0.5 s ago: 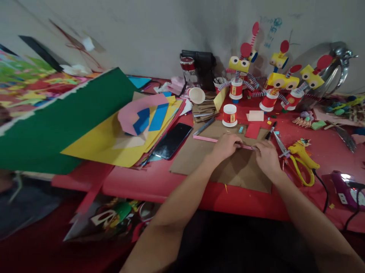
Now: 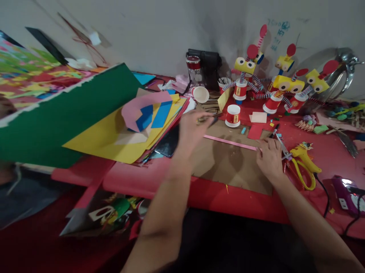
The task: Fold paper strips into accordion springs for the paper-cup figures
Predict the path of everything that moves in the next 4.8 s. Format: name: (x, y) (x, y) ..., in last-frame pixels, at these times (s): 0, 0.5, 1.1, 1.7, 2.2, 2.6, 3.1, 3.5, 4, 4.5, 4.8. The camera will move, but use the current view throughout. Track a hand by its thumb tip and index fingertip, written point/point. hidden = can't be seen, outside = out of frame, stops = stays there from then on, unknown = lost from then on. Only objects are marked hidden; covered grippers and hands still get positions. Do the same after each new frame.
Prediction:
wide pink paper piece: (139, 106) (121, 92) (232, 155) (230, 157) (233, 151) (227, 160) stops
left hand: (210, 119)/(213, 117) (142, 111)/(142, 106) (213, 139)/(210, 140) (204, 149)/(204, 149) (222, 145)/(227, 150) (224, 165)/(230, 166) (227, 162)/(228, 165) (225, 161)/(227, 164) stops
right hand: (259, 148)/(255, 141) (257, 147)/(253, 141) (248, 173)/(246, 173) (253, 162)/(252, 164) (252, 153)/(248, 157) (248, 167)/(244, 168) (254, 165)/(251, 169) (254, 165)/(253, 169) (255, 167)/(252, 165) (260, 167)/(256, 168) (262, 167)/(257, 167)

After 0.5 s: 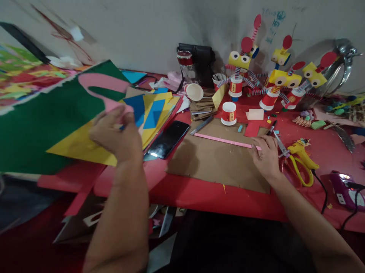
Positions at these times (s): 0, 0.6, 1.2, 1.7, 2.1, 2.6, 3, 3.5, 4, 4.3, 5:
wide pink paper piece: (106, 91) (228, 154) (226, 156) (230, 150) (224, 159) stops
left hand: (129, 111)/(130, 106) (207, 138)/(204, 139) (199, 149)/(199, 149) (218, 144)/(223, 149) (221, 165)/(227, 165) (224, 161)/(225, 164) (222, 161)/(223, 163) (223, 160)/(222, 162) (224, 160)/(222, 163) (224, 160)/(222, 162) (219, 162)/(218, 163)
right hand: (254, 145)/(249, 139) (245, 173)/(243, 172) (251, 160)/(250, 162) (249, 152)/(245, 155) (245, 165)/(241, 167) (251, 163)/(249, 168) (251, 164)/(251, 168) (253, 165)/(250, 163) (258, 165)/(254, 166) (259, 165)/(254, 165) (239, 164)/(235, 161)

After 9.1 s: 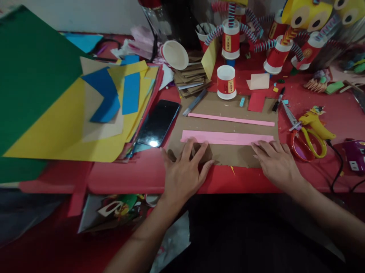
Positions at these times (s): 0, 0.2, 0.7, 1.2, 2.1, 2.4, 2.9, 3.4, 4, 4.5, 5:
wide pink paper piece: (228, 139) (227, 139) (228, 139) (228, 139) (222, 142) (223, 141) (221, 142) (221, 144) (220, 144) (220, 144) (217, 142)
left hand: (210, 160)/(208, 141) (209, 160)/(208, 142) (211, 159)/(202, 137) (212, 160)/(193, 137) (247, 142)/(254, 137) (244, 142)/(253, 141) (251, 142)/(254, 145) (250, 145)/(255, 146) (248, 147)/(255, 146) (246, 148)/(254, 145) (247, 147)/(247, 147)
right hand: (258, 154)/(252, 144) (268, 154)/(263, 144) (271, 156)/(267, 144) (270, 156)/(266, 145) (266, 146)/(261, 139) (266, 144)/(263, 145) (269, 145)/(259, 143) (270, 149)/(260, 144) (273, 151)/(263, 144) (265, 144)/(261, 146) (258, 151)/(251, 149)

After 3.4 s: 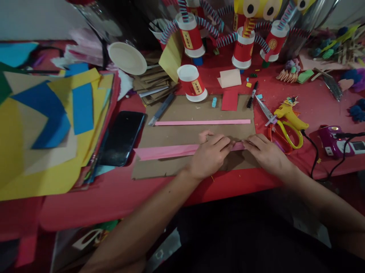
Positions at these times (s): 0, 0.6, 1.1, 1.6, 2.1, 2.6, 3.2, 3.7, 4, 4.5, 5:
wide pink paper piece: (196, 150) (196, 150) (196, 150) (192, 149) (209, 147) (199, 149) (204, 148) (202, 148) (203, 149) (197, 148) (196, 151)
left hand: (227, 146)/(234, 147) (226, 148)/(235, 146) (224, 150)/(234, 145) (225, 149)/(227, 149) (207, 148)/(211, 147) (178, 148)/(187, 146) (156, 158)/(172, 150) (161, 160)/(167, 152) (167, 146)/(164, 152) (227, 143)/(231, 144) (230, 151)/(234, 151)
right hand: (249, 147)/(240, 143) (253, 148)/(243, 143) (244, 143)/(241, 145) (238, 151)/(232, 150) (237, 156)/(229, 148) (238, 156)/(231, 151) (239, 156)/(230, 151) (237, 148)/(233, 148) (245, 144)/(242, 147) (248, 143)/(244, 146) (251, 149)/(243, 149)

